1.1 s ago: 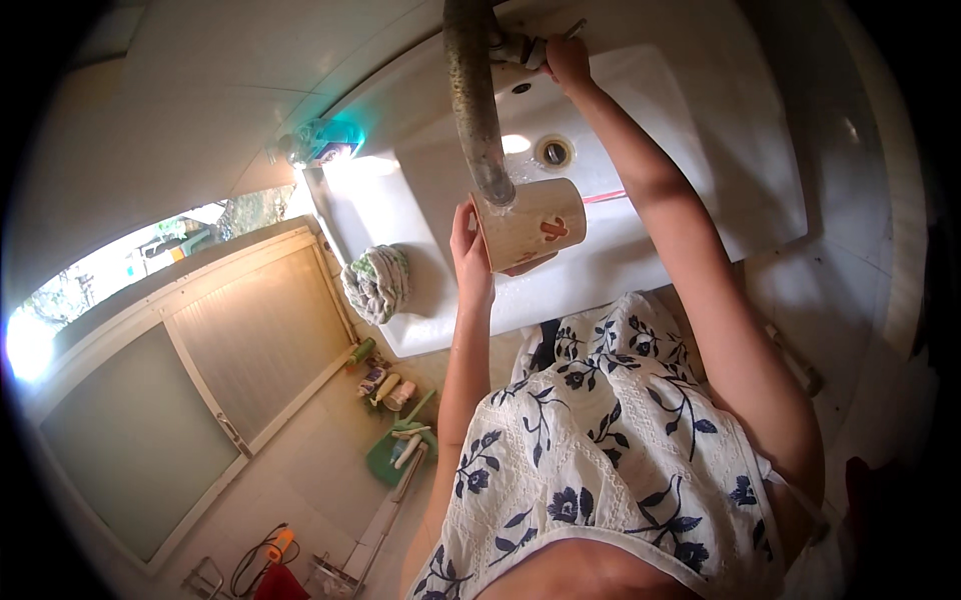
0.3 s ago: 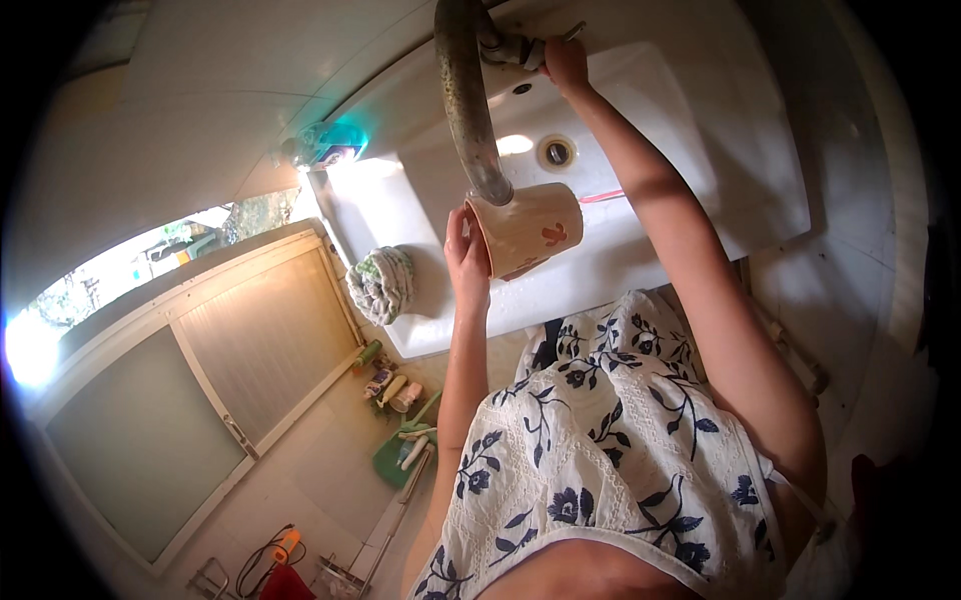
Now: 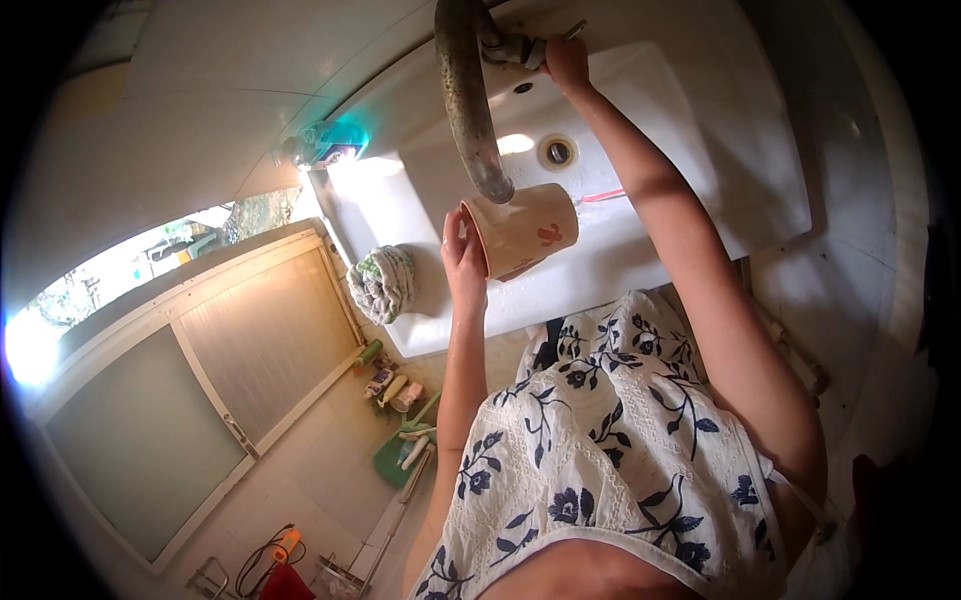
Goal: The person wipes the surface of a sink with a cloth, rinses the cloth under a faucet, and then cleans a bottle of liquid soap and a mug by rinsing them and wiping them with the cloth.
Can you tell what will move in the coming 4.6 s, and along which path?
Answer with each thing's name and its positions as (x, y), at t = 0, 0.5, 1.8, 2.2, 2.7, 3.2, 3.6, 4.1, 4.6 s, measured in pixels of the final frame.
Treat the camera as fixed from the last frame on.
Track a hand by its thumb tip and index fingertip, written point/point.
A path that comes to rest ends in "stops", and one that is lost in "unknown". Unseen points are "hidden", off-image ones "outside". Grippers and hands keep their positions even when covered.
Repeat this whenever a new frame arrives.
beige mug with gingerbread design: (520, 229) (520, 227) (525, 168) (518, 172) (524, 181) (531, 192) stops
left hand: (472, 224)/(472, 206) (471, 219)/(474, 204) (491, 175)/(524, 171) (510, 166)/(482, 150) (517, 148)/(508, 145) (526, 135)/(523, 131) (533, 187)/(491, 145) (494, 164)/(505, 153) (494, 163)/(534, 163)
right hand: (552, 33)/(545, 54) (549, 33)/(549, 55) (515, 211)/(534, 132) (504, 202)/(518, 133) (510, 206)/(532, 138) (533, 201)/(534, 143) (561, 139)/(519, 141) (511, 121)/(495, 155) (527, 140)/(511, 147)

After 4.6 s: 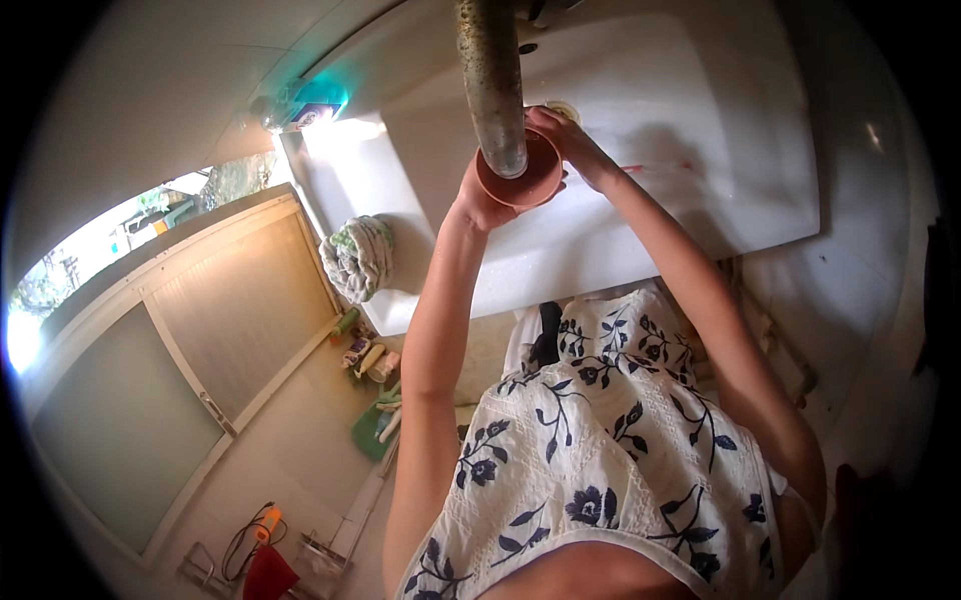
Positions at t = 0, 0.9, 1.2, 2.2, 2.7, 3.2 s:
beige mug with gingerbread design: (524, 163) (541, 146) (550, 143) (547, 133) (536, 102) (552, 122)
left hand: (488, 130)/(532, 132) (470, 146)/(441, 124) (524, 167)/(526, 149) (556, 148)/(563, 143) (473, 118)/(502, 100) (564, 162)/(562, 128)
right hand: (528, 107)/(508, 114) (548, 120)/(530, 126) (567, 112)/(547, 118) (555, 109)/(534, 106) (546, 84)/(553, 59) (546, 96)/(516, 96)

